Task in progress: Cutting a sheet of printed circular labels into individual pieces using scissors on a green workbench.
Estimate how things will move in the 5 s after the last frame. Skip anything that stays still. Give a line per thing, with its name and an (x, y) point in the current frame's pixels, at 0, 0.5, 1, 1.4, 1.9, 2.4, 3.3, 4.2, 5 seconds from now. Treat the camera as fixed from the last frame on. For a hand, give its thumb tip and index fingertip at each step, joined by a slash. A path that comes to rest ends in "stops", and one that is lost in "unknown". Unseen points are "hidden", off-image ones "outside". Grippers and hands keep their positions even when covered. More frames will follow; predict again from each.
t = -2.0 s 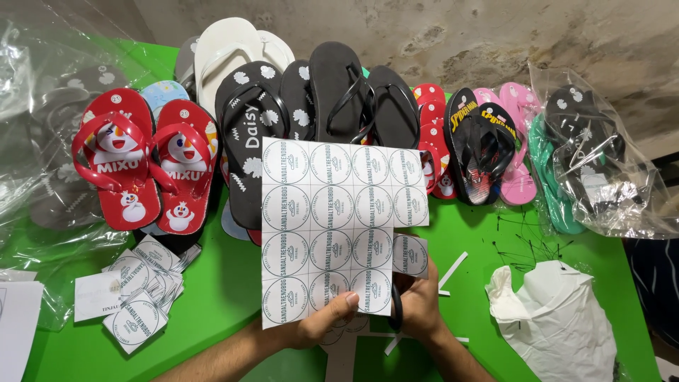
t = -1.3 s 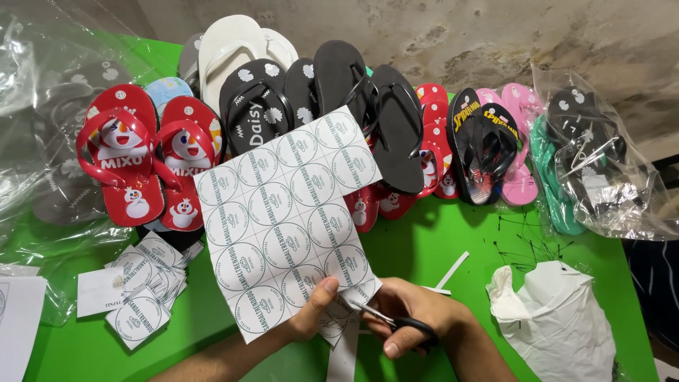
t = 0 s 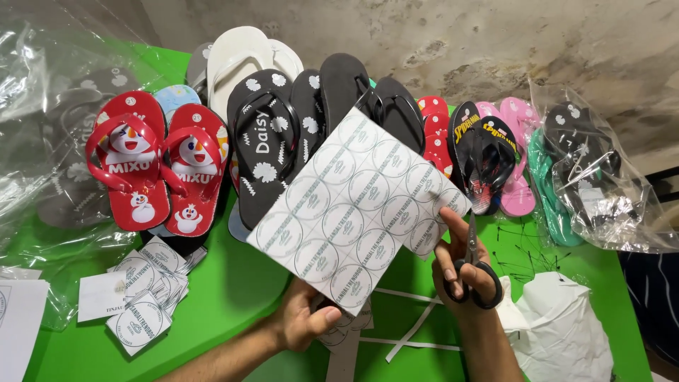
sheet of printed circular labels: (352, 210) (333, 180) (326, 173) (306, 190) (291, 191) (292, 193) (298, 200) stops
black-handled scissors: (472, 261) (448, 270) (430, 286) (406, 293) (390, 313) (374, 321) (374, 320) (374, 318) (372, 314)
left hand: (336, 311)/(352, 286) (335, 301)/(318, 240) (345, 277)/(334, 279) (342, 295)/(356, 280) (341, 260)/(320, 291) (344, 265)/(333, 290) (349, 270)/(356, 281) (348, 271)/(347, 295) (348, 270)/(355, 284)
right hand: (463, 270)/(443, 213) (433, 284)/(414, 229) (416, 302)/(392, 238) (383, 313)/(369, 249) (366, 337)/(353, 306) (351, 346)/(351, 316) (349, 333)/(356, 314) (350, 331)/(356, 313) (346, 330)/(361, 304)

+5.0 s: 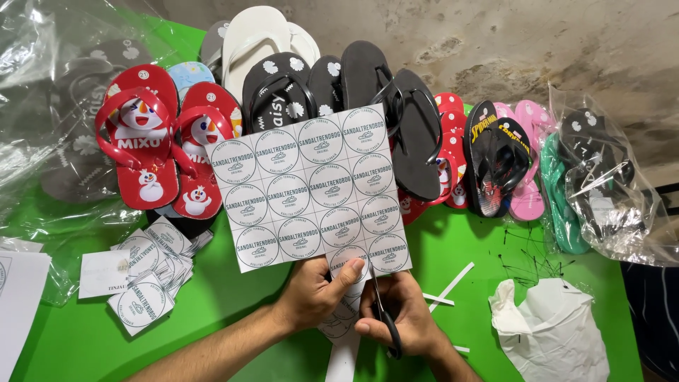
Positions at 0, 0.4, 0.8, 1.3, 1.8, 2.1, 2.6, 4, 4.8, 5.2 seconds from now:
sheet of printed circular labels: (308, 191) (307, 190) (307, 190) (310, 191) (310, 191) (310, 191) (310, 191) (318, 194) stops
left hand: (359, 264)/(365, 279) (360, 263)/(369, 276) (359, 262)/(372, 264) (362, 267)/(368, 283) (364, 268)/(373, 277) (363, 266)/(377, 269) (364, 266)/(377, 267) (369, 271)/(382, 269) (371, 274)/(378, 292) (370, 274)/(382, 275)
right hand: (354, 325)/(370, 299) (356, 323)/(364, 288) (354, 324)/(363, 286) (356, 324)/(369, 305) (356, 323)/(361, 283) (355, 323)/(363, 283) (356, 322)/(373, 308) (357, 320)/(373, 310) (358, 321)/(360, 289) (357, 321)/(365, 301)

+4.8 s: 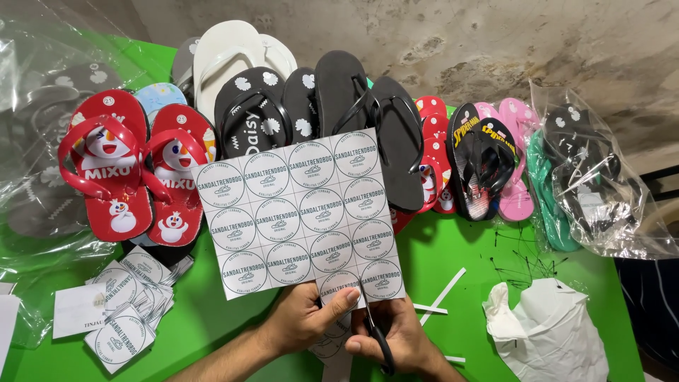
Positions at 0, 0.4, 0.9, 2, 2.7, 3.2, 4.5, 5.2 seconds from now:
left hand: (355, 293)/(364, 311) (354, 293)/(368, 291) (354, 293)/(367, 296) (356, 297)/(357, 312) (356, 297)/(364, 307) (356, 296)/(372, 293) (357, 299)/(365, 307) (358, 300)/(369, 309)
right hand: (345, 342)/(347, 306) (344, 342)/(353, 319) (344, 340)/(348, 307) (347, 336)/(349, 297) (345, 335)/(345, 291) (347, 336)/(345, 286) stops

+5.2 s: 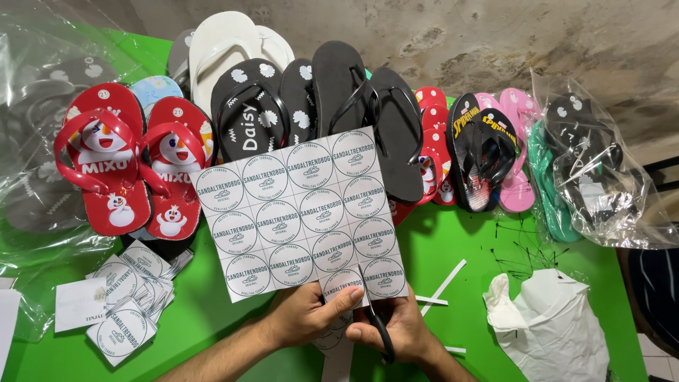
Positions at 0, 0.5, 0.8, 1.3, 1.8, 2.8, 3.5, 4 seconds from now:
sheet of printed circular labels: (300, 214) (300, 214) (300, 214) (304, 215) (313, 218) (297, 225) (297, 227) (333, 281)
black-handled scissors: (375, 316) (374, 316) (375, 316) (386, 326) (399, 322) (402, 330) (419, 330) (450, 277)
left hand: (358, 292)/(369, 301) (358, 293)/(366, 309) (359, 292)/(362, 311) (351, 300)/(340, 304) (307, 271)/(333, 278) (296, 275)/(333, 254) (265, 325)/(322, 302) (254, 274)/(352, 253)
right hand: (350, 328)/(346, 273) (348, 326)/(345, 278) (348, 325)/(346, 274) (358, 328)/(350, 281) (367, 328)/(369, 294) (404, 372)/(386, 347) (401, 344)/(381, 283) (436, 281)/(419, 260)

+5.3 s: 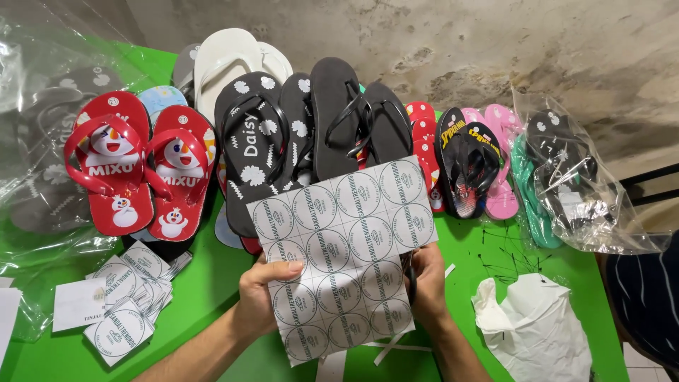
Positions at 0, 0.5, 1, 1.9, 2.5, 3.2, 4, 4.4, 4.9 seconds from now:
black-handled scissors: (411, 280) (407, 266) (416, 292) (409, 295) stops
left hand: (297, 264)/(314, 264) (308, 257)/(312, 260) (323, 263)/(321, 248) (328, 259)/(323, 249) (327, 258)/(321, 246) stops
right hand: (385, 265)/(400, 239) (383, 289)/(378, 248) (385, 290)/(393, 254) (378, 285)/(389, 251) (379, 283)/(392, 255) (376, 285)/(389, 254) (382, 290)/(391, 256) (378, 286)/(391, 257) (376, 286)/(391, 260)

